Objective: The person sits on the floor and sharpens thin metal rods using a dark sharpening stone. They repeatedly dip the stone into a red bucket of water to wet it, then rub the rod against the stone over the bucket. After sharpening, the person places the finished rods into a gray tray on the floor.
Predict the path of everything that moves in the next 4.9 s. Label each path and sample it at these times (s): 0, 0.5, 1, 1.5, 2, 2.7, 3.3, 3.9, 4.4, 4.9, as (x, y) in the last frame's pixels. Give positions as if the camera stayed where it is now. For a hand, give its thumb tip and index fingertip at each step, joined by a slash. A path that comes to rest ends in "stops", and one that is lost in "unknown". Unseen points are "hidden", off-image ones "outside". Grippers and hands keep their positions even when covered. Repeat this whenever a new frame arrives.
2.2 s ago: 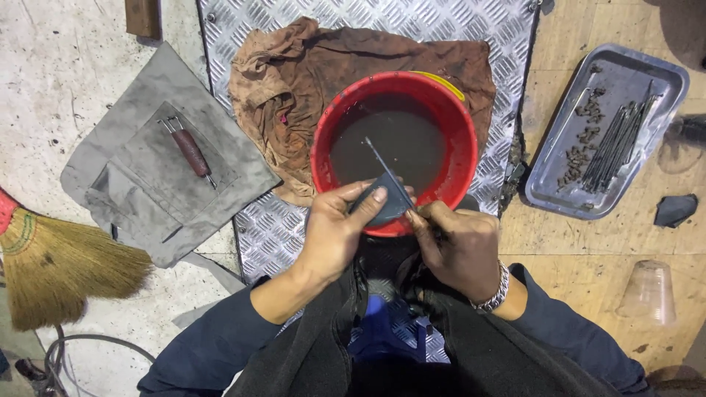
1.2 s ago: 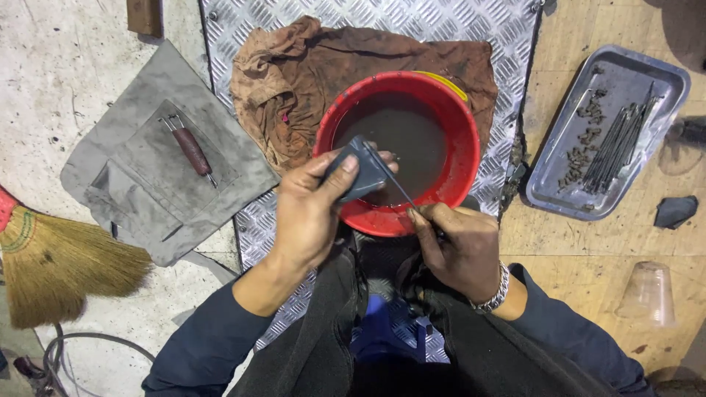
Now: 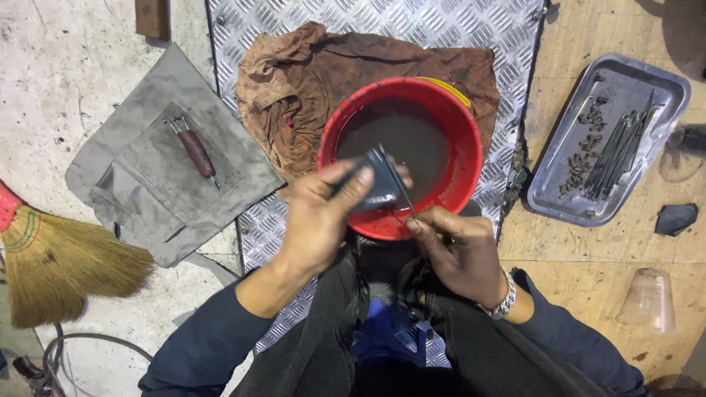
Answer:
dark blue-gray abrasive piece: (376, 182) (370, 187) (386, 203) (391, 196) (361, 167) (375, 190) (363, 195) (371, 182) (385, 191) (374, 177)
thin metal rod: (402, 189) (393, 194) (398, 187) (401, 179) (370, 139) (399, 189) (407, 191) (405, 186) stops
left hand: (375, 167)/(389, 156) (369, 174)/(383, 164) (396, 194)/(403, 184) (400, 187)/(407, 177) (369, 151)/(379, 140) (400, 194)/(405, 194) (381, 203)/(388, 195) (363, 166)/(385, 152) (390, 184)/(396, 164) (380, 168)/(390, 152)
right hand: (405, 219)/(403, 233) (412, 223)/(395, 225) (411, 221)/(402, 239) (411, 210)/(412, 234) (375, 181)/(377, 203) (434, 186)/(409, 162) (448, 194)/(442, 186) (428, 213)/(420, 196) (418, 219)/(416, 208) (411, 219)/(417, 220)

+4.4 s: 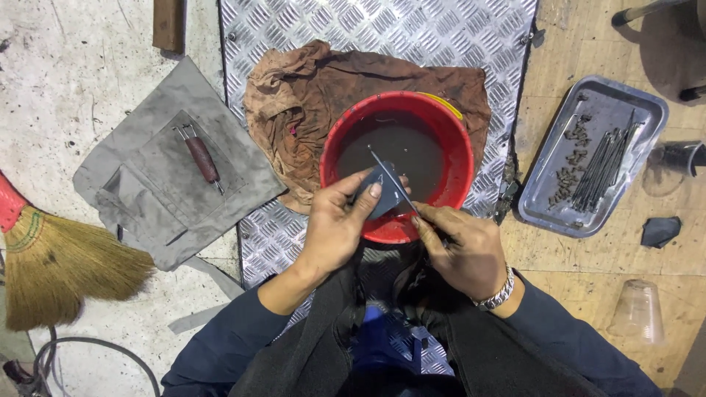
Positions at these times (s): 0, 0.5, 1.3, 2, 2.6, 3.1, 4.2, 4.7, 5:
dark blue-gray abrasive piece: (383, 192) (373, 178) (374, 185) (373, 182) (382, 191) (377, 187) (385, 189) (374, 174) (379, 180)
left hand: (388, 185)/(394, 167) (379, 170)/(388, 156) (384, 171)/(392, 163) (377, 164)/(386, 159) (385, 174)/(394, 166) (386, 172)/(392, 163) (388, 174)/(396, 166) (373, 158)/(381, 146) (381, 164)/(385, 153)
right hand: (414, 220)/(412, 210) (407, 221)/(413, 222) (410, 221)/(413, 227) (411, 212)/(417, 223) (409, 214)/(410, 216) (408, 216)/(410, 223) (413, 213)/(420, 222) stops

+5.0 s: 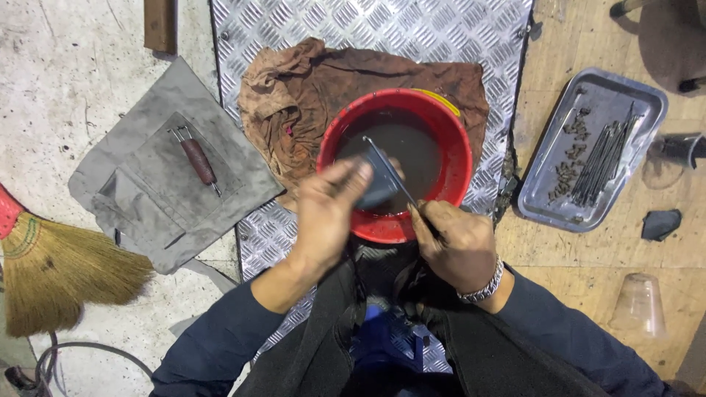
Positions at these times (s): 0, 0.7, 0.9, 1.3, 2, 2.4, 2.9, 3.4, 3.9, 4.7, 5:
dark blue-gray abrasive piece: (376, 180) (371, 174) (387, 195) (366, 171) (382, 193) (359, 160) (364, 165) (368, 169) (372, 172) (212, 165) (274, 101)
thin metal rod: (398, 181) (398, 182) (399, 181) (396, 184) (392, 175) (391, 179) (394, 169) (398, 157) (402, 143) hidden hidden
left hand: (378, 164)/(382, 152) (372, 158)/(377, 149) (384, 175)/(390, 167) (374, 162)/(382, 150) (373, 177)/(381, 169) (356, 147)/(369, 133) (367, 152)/(373, 154) (370, 175)/(370, 166) (383, 175)/(384, 158) (225, 159)/(219, 153) (216, 149)/(195, 147)
right hand: (412, 211)/(421, 222) (418, 207)/(420, 217) (415, 208)/(420, 221) (410, 213)/(413, 223) (403, 217)/(401, 222) (403, 208)/(396, 193) (400, 161)/(401, 164) (406, 129)/(402, 124) (396, 156)/(383, 148) (399, 168)/(396, 145) (416, 168)/(414, 148)

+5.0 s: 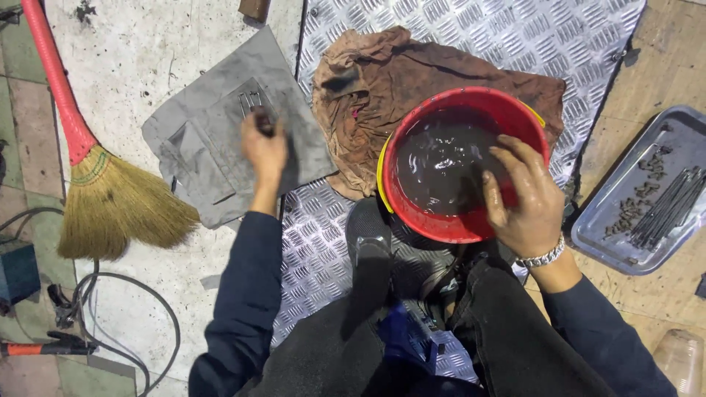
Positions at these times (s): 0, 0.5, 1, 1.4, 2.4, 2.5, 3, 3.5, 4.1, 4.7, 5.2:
reddish-brown backed sandpaper: (264, 121) (282, 103) (355, 103) (494, 163) (541, 204) (525, 204) (504, 200) (516, 217) (490, 198) (454, 163) (468, 147)
thin metal rod: hidden hidden hidden hidden (527, 184) (494, 192) (456, 201) (452, 206) (465, 200) (451, 170) (440, 146)
left hand: (281, 119)/(263, 114) (297, 101)/(289, 97) (354, 101)/(345, 104) (433, 147)/(433, 164) (466, 191)/(479, 183) (461, 187)/(471, 179) (453, 232)/(460, 181) (457, 232)/(460, 214) (454, 197)/(453, 183) (432, 171)/(430, 162) (439, 148)/(433, 136)
right hand: (486, 171)/(490, 150) (507, 165)/(513, 149) (630, 217)/(640, 206) (633, 227)/(640, 224) (511, 217)/(498, 204) (495, 219)/(479, 211) (476, 220)/(463, 210) (485, 222)/(477, 217) (493, 218)/(486, 214) (443, 170)/(442, 175) (471, 163)/(470, 159)

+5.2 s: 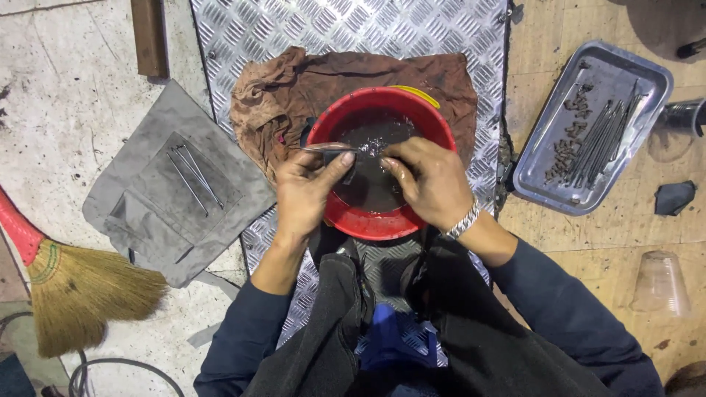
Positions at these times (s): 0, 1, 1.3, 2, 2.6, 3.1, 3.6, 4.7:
reddish-brown backed sandpaper: (336, 157) (367, 208) (370, 211) (356, 207) (366, 210) (336, 199) (363, 210) (331, 208)
thin metal rod: (353, 150) (349, 187) (347, 187) (353, 187) (355, 194) (361, 189) (356, 193) (353, 196)
left hand: (351, 153)/(345, 142) (382, 200)/(379, 191) (387, 204)/(385, 194) (384, 200)/(382, 195) (378, 203)/(375, 203) (349, 190)/(353, 185) (373, 200)/(371, 197) (339, 194)/(341, 197)
right hand: (386, 158)/(385, 155) (393, 199)/(391, 203) (395, 201)/(394, 204) (407, 193)/(402, 214) (410, 192)/(403, 220) (419, 187)/(411, 211) (414, 191)/(405, 216) (403, 207)/(402, 206)

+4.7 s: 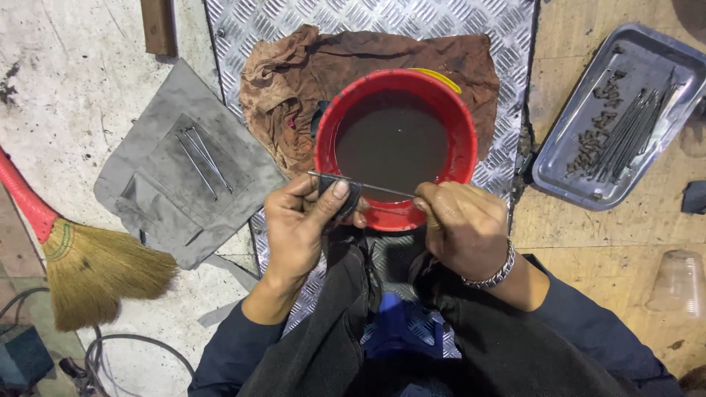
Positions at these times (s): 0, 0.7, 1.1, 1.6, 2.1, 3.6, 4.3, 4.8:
reddish-brown backed sandpaper: (341, 197) (336, 198) (344, 197) (377, 208) (362, 203) (343, 197) (361, 205) (347, 200)
left hand: (350, 183)/(352, 186) (351, 183)/(352, 182) (360, 184)/(360, 189) (394, 200)/(392, 196) (385, 195)/(379, 193) (355, 189)/(361, 182) (369, 193)/(374, 210) (335, 185)/(343, 200)

